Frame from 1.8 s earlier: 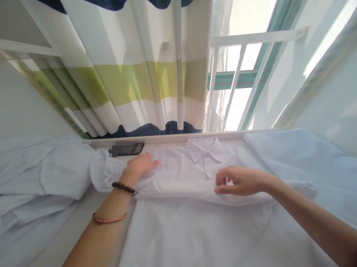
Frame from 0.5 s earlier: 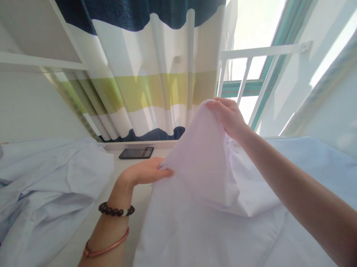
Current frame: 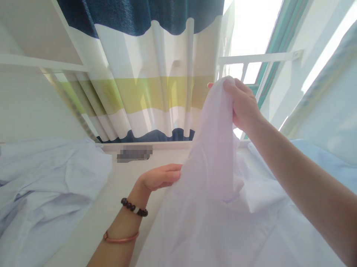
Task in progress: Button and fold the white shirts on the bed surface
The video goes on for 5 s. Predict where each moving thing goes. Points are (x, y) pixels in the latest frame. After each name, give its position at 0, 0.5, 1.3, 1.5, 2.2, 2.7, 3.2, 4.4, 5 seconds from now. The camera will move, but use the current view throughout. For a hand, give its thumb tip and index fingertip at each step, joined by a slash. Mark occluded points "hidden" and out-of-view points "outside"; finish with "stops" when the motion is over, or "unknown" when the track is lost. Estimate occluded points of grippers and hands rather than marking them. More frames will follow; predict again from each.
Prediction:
white collared long-sleeve shirt: (212, 193) (217, 182) (233, 178) (218, 179) (196, 202) (199, 201) (209, 207) (206, 208) (210, 211)
left hand: (184, 175)/(198, 178) (196, 169)/(198, 160) (241, 214)/(237, 203) (208, 183)/(211, 176) (155, 175)/(157, 165) (181, 174)/(179, 163) (187, 168)/(186, 166) (181, 176)/(179, 166) (181, 177)/(179, 166)
right hand: (222, 81)/(218, 91) (231, 79)/(230, 92) (270, 58)/(260, 76) (259, 67)/(254, 80) (206, 154)/(204, 148) (227, 192)/(218, 180) (228, 162)/(225, 156) (213, 203)/(204, 177) (210, 225)/(210, 225)

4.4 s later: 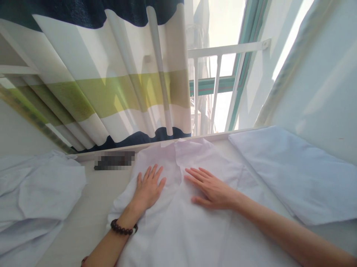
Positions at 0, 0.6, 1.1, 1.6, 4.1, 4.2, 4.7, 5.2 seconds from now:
white collared long-sleeve shirt: (187, 208) (190, 210) (193, 215) (192, 214) (187, 199) (188, 198) (186, 205) (184, 201)
left hand: (163, 178)/(162, 167) (163, 179)/(162, 168) (154, 227)/(148, 247) outside (152, 176)/(152, 175) (136, 175)/(139, 178) (97, 165)/(98, 164) (152, 159)/(149, 153)
right hand: (191, 203)/(183, 177) (183, 228)/(185, 227) (201, 184)/(191, 176) (204, 175)/(200, 164) (222, 139)/(223, 137) (225, 140)/(226, 138) (217, 144)/(220, 141) (209, 140)/(208, 135)

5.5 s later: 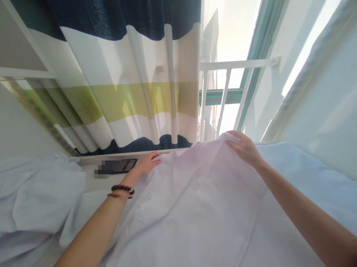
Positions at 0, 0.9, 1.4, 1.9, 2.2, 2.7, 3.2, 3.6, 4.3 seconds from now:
white collared long-sleeve shirt: (192, 208) (185, 211) (187, 214) (181, 229) (182, 235) (189, 239) (190, 236) (189, 232) (194, 223)
left hand: (160, 159)/(159, 157) (168, 172)/(165, 163) (168, 169)/(168, 163) (81, 214)/(86, 206) (112, 177)/(119, 177) (151, 223)/(156, 224) (121, 201)/(114, 221) (164, 166)/(161, 183) (164, 199)/(161, 190)
right hand: (227, 140)/(225, 133) (200, 170)/(205, 160) (198, 170)/(201, 160) (185, 191)/(186, 176) (172, 197)/(175, 191) (177, 196)/(174, 200) (189, 183)/(186, 179) (182, 182)/(180, 197) unknown

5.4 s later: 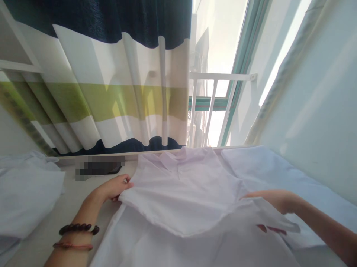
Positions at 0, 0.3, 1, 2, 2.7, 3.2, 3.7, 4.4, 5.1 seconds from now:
white collared long-sleeve shirt: (184, 211) (180, 213) (177, 217) (178, 198) (180, 201) (178, 219) (180, 231) (180, 200) (176, 201)
left hand: (139, 185)/(130, 186) (129, 202)/(126, 198) (130, 198)/(127, 195) (161, 149)/(160, 147) (163, 156)/(163, 147) (152, 197)/(157, 181) (155, 192)/(156, 179) (155, 154)/(157, 151) (159, 151)/(159, 145)
right hand: (255, 225)/(245, 219) (249, 218)/(235, 213) (222, 218)/(221, 214) (192, 145)/(192, 143) (182, 155)/(182, 147) (191, 187)/(188, 173) (195, 181)/(194, 170) (198, 150)/(195, 149) (190, 151)/(190, 144)

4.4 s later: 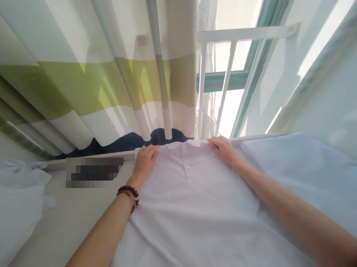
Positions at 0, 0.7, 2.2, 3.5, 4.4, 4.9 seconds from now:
white collared long-sleeve shirt: (192, 208) (187, 211) (189, 211) (198, 241) (203, 265) outside
left hand: (157, 152)/(159, 147) (161, 149)/(160, 140) (139, 151)/(139, 153) (146, 265)/(153, 225) (116, 236)/(130, 224) (135, 255)/(148, 245)
right hand: (210, 143)/(206, 141) (200, 146)/(200, 136) (226, 142)/(225, 145) (248, 222)/(240, 208) (275, 222)/(266, 221) (272, 233)/(270, 237)

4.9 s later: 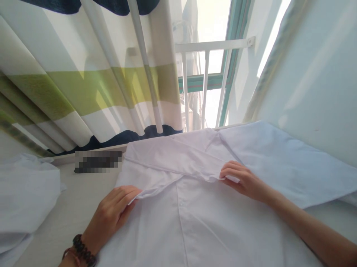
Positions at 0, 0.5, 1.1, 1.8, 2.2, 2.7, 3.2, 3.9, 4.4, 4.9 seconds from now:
left hand: (135, 202)/(144, 194) (141, 213)/(148, 216) (138, 220)/(149, 220) (141, 236)/(154, 227) (138, 231)/(145, 234) (146, 176)/(148, 166) (145, 194)/(148, 177) (153, 172)/(154, 162) (141, 173)/(139, 172) (135, 164)/(128, 170)
right hand: (224, 180)/(222, 182) (221, 190)/(216, 192) (223, 189)/(221, 195) (225, 211)/(215, 204) (225, 209)/(220, 213) (204, 162)/(202, 152) (205, 179)/(200, 164) (205, 160)/(204, 150) (212, 157)/(215, 151) (213, 144)/(215, 148)

